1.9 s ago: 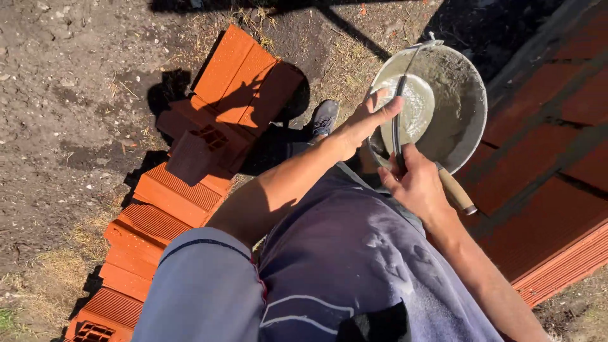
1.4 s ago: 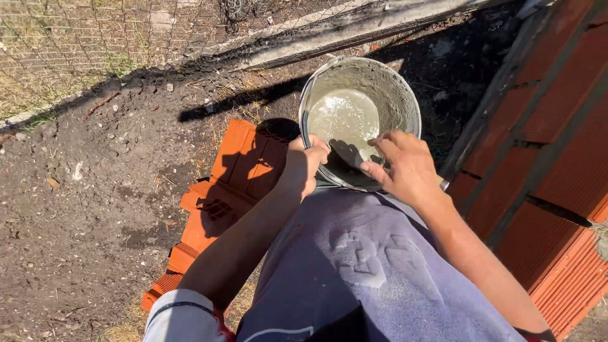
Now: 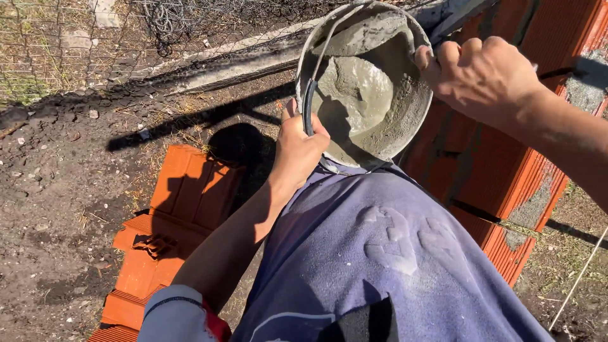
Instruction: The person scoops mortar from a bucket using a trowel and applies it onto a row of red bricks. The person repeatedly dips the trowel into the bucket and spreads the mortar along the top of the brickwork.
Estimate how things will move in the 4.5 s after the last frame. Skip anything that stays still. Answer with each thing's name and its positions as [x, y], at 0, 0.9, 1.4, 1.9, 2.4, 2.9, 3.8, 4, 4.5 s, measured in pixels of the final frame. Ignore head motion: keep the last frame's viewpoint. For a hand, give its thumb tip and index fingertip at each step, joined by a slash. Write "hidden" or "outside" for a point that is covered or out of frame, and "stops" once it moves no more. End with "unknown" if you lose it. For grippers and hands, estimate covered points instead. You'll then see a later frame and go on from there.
gray mortar bucket: [364, 87] [376, 83] [392, 85] [373, 98] [363, 99] [354, 90] [365, 89] [364, 87] [370, 95]
trowel with wooden handle: [380, 33] [401, 110] [371, 99] [412, 69] [367, 150] [354, 98] [387, 59] [381, 97] [402, 67]
left hand: [314, 129]/[314, 134] [330, 131]/[337, 135] [338, 138]/[339, 134] [324, 150]/[329, 156] [317, 157]/[323, 154] [310, 160]/[310, 158] [311, 151]/[322, 154] [316, 148]/[324, 150] [319, 156]/[325, 160]
right hand: [447, 70]/[420, 47] [412, 140]/[428, 149] [390, 143]/[395, 148] [439, 101]/[442, 114] [373, 161]/[384, 164] [383, 147]/[380, 137] [428, 100]/[419, 83] [414, 139]/[417, 154] [433, 105]/[436, 108]

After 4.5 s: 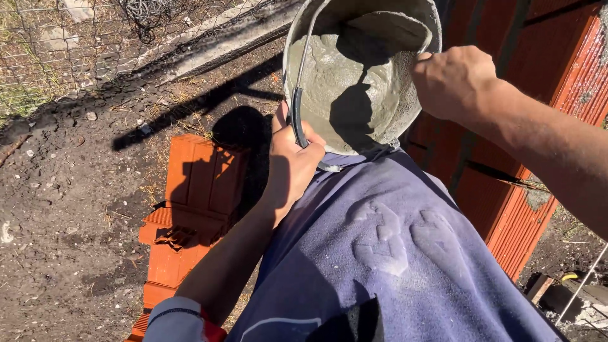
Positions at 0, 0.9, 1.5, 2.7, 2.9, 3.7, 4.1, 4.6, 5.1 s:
gray mortar bucket: [362, 72] [350, 82] [361, 70] [400, 144] [405, 162] [420, 134] [417, 58] [403, 39] [403, 54]
trowel with wooden handle: [397, 31] [346, 62] [402, 61] [372, 156] [400, 174] [531, 239] [501, 263] [519, 210] [517, 221]
left hand: [315, 146]/[321, 151] [308, 151]/[314, 149] [310, 151]/[309, 146] [312, 162]/[319, 166] [323, 168]/[327, 167] [343, 129]/[350, 133] [341, 29]/[350, 29] outside [328, 16]/[338, 17]
right hand: [435, 72]/[440, 74] [387, 116]/[390, 126] [420, 126]/[423, 122] [384, 201]/[381, 209] [402, 228]/[395, 227] [470, 258]/[488, 268] [438, 268]/[462, 278] [455, 222]/[501, 226] [465, 239]/[500, 238]

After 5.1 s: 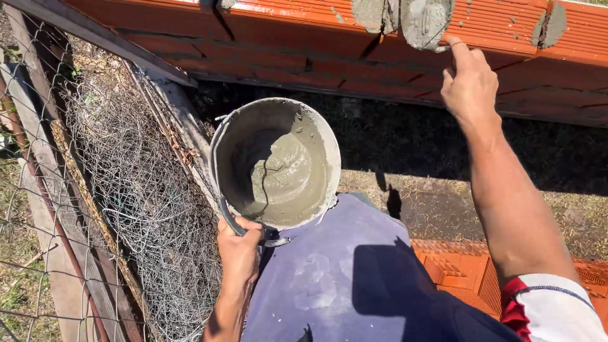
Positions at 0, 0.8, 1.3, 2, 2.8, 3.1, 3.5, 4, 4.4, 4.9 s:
gray mortar bucket: [275, 162] [294, 154] [281, 146] [308, 135] [300, 135] [289, 140] [281, 147] [275, 145] [264, 155] [240, 179]
trowel with wooden handle: [427, 24] [335, 110] [314, 132] [342, 127] [468, 25] [453, 33] [405, 26] [439, 33] [384, 135] [365, 95]
left hand: [257, 232]/[257, 227] [288, 222]/[294, 223] [281, 208]/[281, 223] [285, 208]/[287, 202] [275, 205]/[279, 202] [267, 213]/[269, 209] [263, 223]/[263, 220] [255, 222]/[257, 218] [251, 236]/[247, 231] [233, 265]/[234, 261]
right hand: [448, 72]/[447, 39] [381, 128]/[388, 128] [363, 145]/[366, 149] [391, 142]/[401, 157] [475, 86]/[498, 74] [456, 86]/[465, 69] [429, 71]/[432, 40] [452, 76]/[451, 51] [413, 151]/[420, 155] [389, 107]/[397, 111]

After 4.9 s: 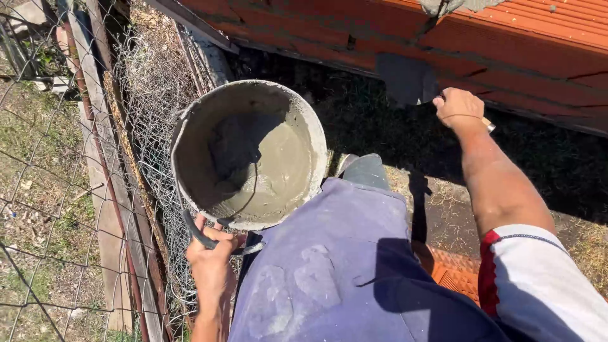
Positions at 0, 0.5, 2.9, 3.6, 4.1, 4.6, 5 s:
gray mortar bucket: [250, 155] [266, 156] [339, 143] [359, 193] [391, 137] [479, 174] [553, 210]
trowel with wooden handle: [410, 81] [441, 68] outside outside [574, 54] outside [545, 157]
left hand: [227, 241]/[228, 238] [239, 240]/[238, 238] [362, 221]/[319, 213] [391, 277]/[369, 261] [386, 222]/[386, 221] [447, 252]/[455, 248] [522, 278]/[529, 275]
right hand: [436, 99]/[446, 105] [482, 87]/[485, 87] outside outside unknown

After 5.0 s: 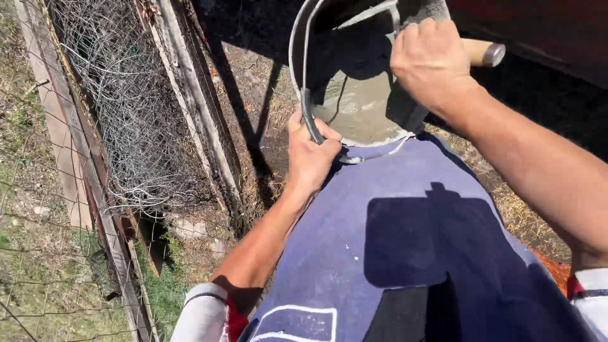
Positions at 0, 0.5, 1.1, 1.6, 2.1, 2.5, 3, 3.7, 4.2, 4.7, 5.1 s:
gray mortar bucket: [366, 66] [417, 76] [422, 66] [414, 61] [409, 41] [387, 47] [328, 42] [257, 25] [256, 27] [282, 45] [323, 71]
trowel with wooden handle: [380, 14] [419, 74] [446, 34] [410, 92] outside outside outside outside outside outside outside
left hand: [334, 143]/[337, 137] [373, 157]/[379, 154] [375, 154]/[381, 150] [372, 149]/[376, 147] [360, 127]/[363, 123] [346, 136]/[348, 131] [301, 124]/[301, 116] [233, 102]/[230, 94] [227, 102]/[226, 95] [264, 126]/[261, 118] [315, 157]/[313, 151]
right hand: [414, 49]/[415, 52] [462, 105]/[464, 104] [493, 64]/[490, 82] [441, 102]/[465, 118] [574, 7]/[562, 37] outside outside outside outside outside outside

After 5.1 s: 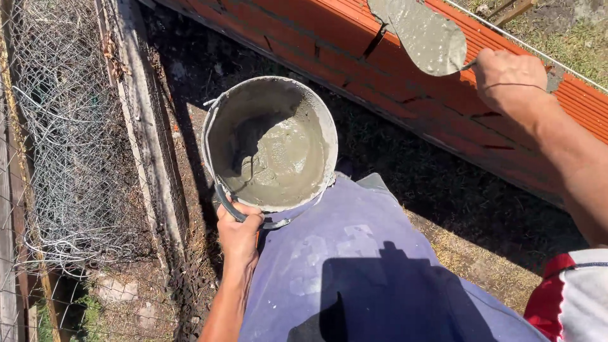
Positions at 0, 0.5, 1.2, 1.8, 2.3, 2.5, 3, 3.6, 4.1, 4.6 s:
gray mortar bucket: [270, 144] [300, 149] [349, 159] [403, 182] [427, 183] [428, 182] [416, 171] [356, 156] [333, 141] [344, 155]
trowel with wooden handle: [429, 40] [508, 153] [369, 144] [386, 193] [566, 117] [576, 99] outside [536, 112] [529, 114] [551, 110]
left hand: [258, 216]/[256, 210] [275, 218]/[275, 211] [311, 215]/[316, 212] [370, 245]/[371, 241] [388, 239]/[393, 237] [390, 237]/[394, 236] [377, 227]/[381, 224] [318, 210]/[321, 203] [289, 189]/[291, 181] [306, 210]/[307, 205]
right hand: [483, 65]/[494, 72] [532, 203]/[532, 217] [392, 176]/[391, 177] [422, 215]/[420, 211] outside/[601, 168] [595, 161]/[601, 152] [605, 196]/outside [538, 176]/[553, 149] [537, 175]/[544, 178] [578, 168]/[577, 156]

